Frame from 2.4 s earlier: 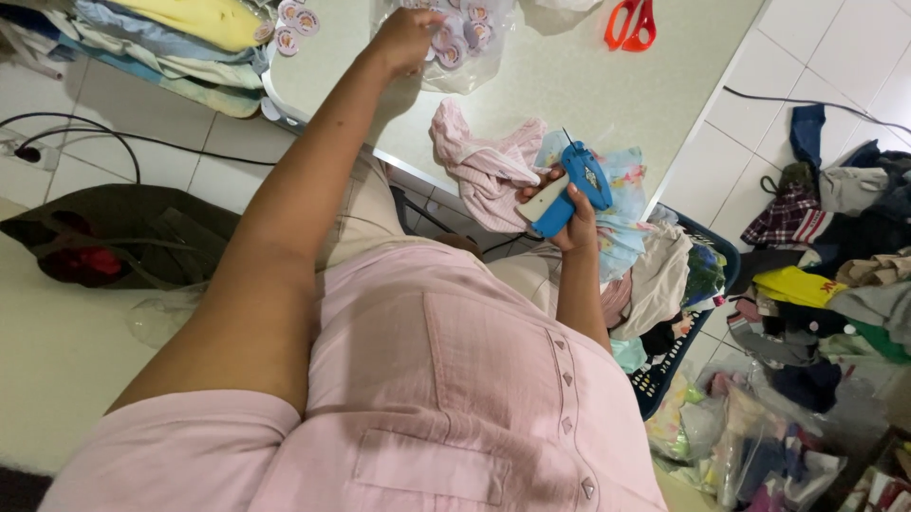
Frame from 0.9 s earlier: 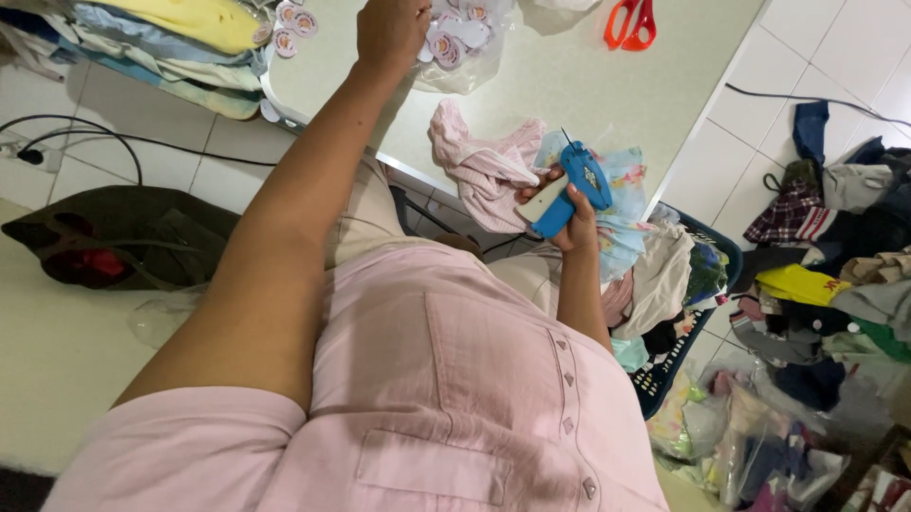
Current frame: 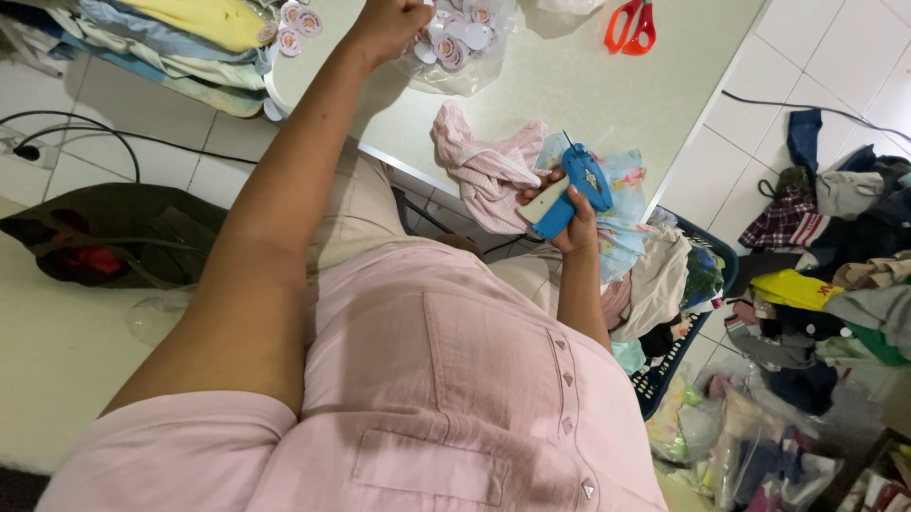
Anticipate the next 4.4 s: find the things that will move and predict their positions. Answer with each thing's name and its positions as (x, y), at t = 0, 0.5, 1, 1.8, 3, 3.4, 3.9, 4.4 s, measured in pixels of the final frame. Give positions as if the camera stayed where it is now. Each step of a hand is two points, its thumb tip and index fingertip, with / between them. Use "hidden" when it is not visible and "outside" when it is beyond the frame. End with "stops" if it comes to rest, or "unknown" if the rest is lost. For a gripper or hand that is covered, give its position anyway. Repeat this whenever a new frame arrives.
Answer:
round paper tag: hidden hidden hidden hidden (434, 36) (434, 18) (431, 18) (431, 34)

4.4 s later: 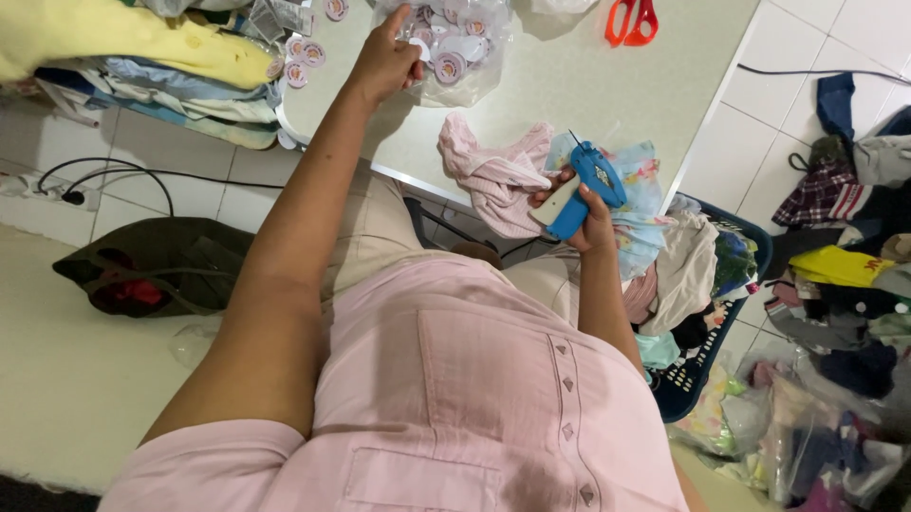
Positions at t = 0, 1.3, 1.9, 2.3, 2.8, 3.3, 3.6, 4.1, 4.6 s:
left hand: (414, 52)/(413, 12) (407, 30)/(401, 42) (435, 47)/(440, 23) (441, 63)/(442, 35) (429, 62)/(438, 60) (436, 67)/(449, 44) (424, 53)/(441, 30) (433, 63)/(436, 54) (446, 49)/(444, 48)

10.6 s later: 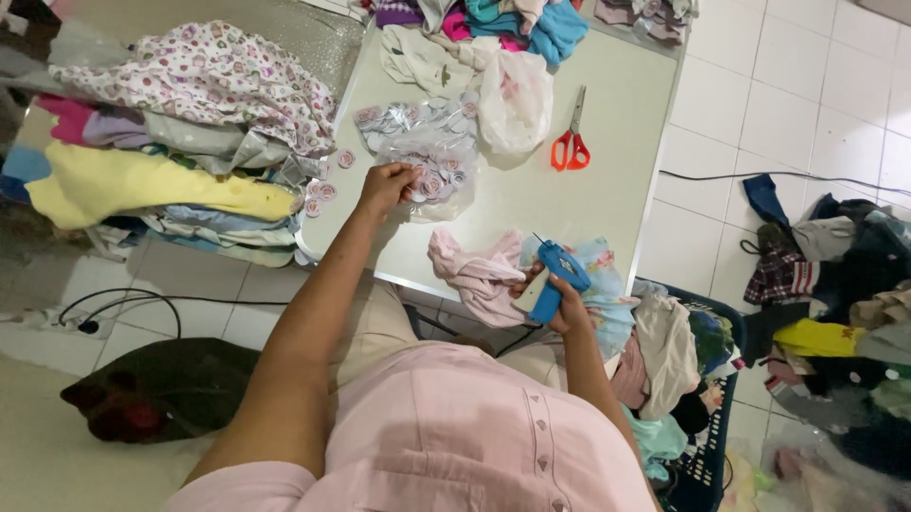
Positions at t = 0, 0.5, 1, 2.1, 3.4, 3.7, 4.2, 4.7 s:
left hand: (419, 170)/(417, 171) (412, 163)/(419, 161) (419, 160)/(421, 167) (433, 189)/(435, 178) (417, 169)/(419, 181) (403, 176)/(396, 189) (408, 168)/(399, 179) (406, 175)/(414, 180)

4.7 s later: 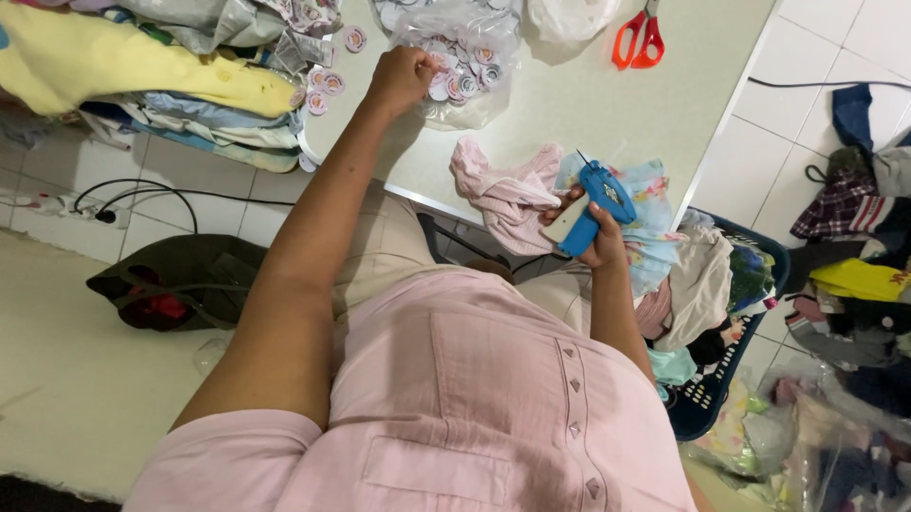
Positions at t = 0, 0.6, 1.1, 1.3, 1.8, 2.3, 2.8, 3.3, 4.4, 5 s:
left hand: (428, 67)/(437, 74) (442, 80)/(445, 80) (451, 84)/(445, 86) (445, 70)/(438, 85) (446, 65)/(427, 86) (441, 72)/(434, 83) (440, 74)/(448, 64) (433, 61)/(447, 62) outside outside

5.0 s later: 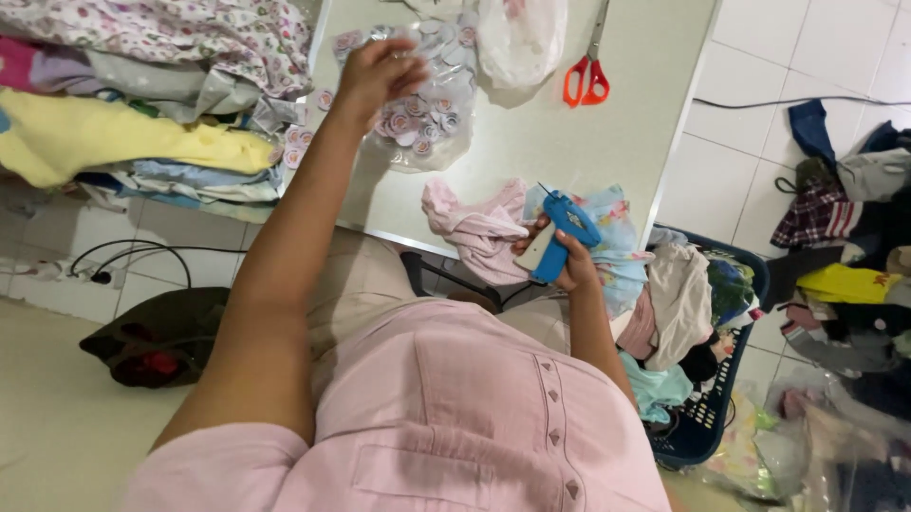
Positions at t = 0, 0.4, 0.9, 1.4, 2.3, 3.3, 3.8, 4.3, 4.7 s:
left hand: (414, 57)/(416, 48) (356, 78)/(365, 72) (416, 127)/(424, 88) (414, 130)/(415, 88) (406, 184)/(411, 175) (459, 89)/(438, 89) (422, 69)/(419, 77) (436, 49)/(444, 46) (518, 13)/(530, 21)

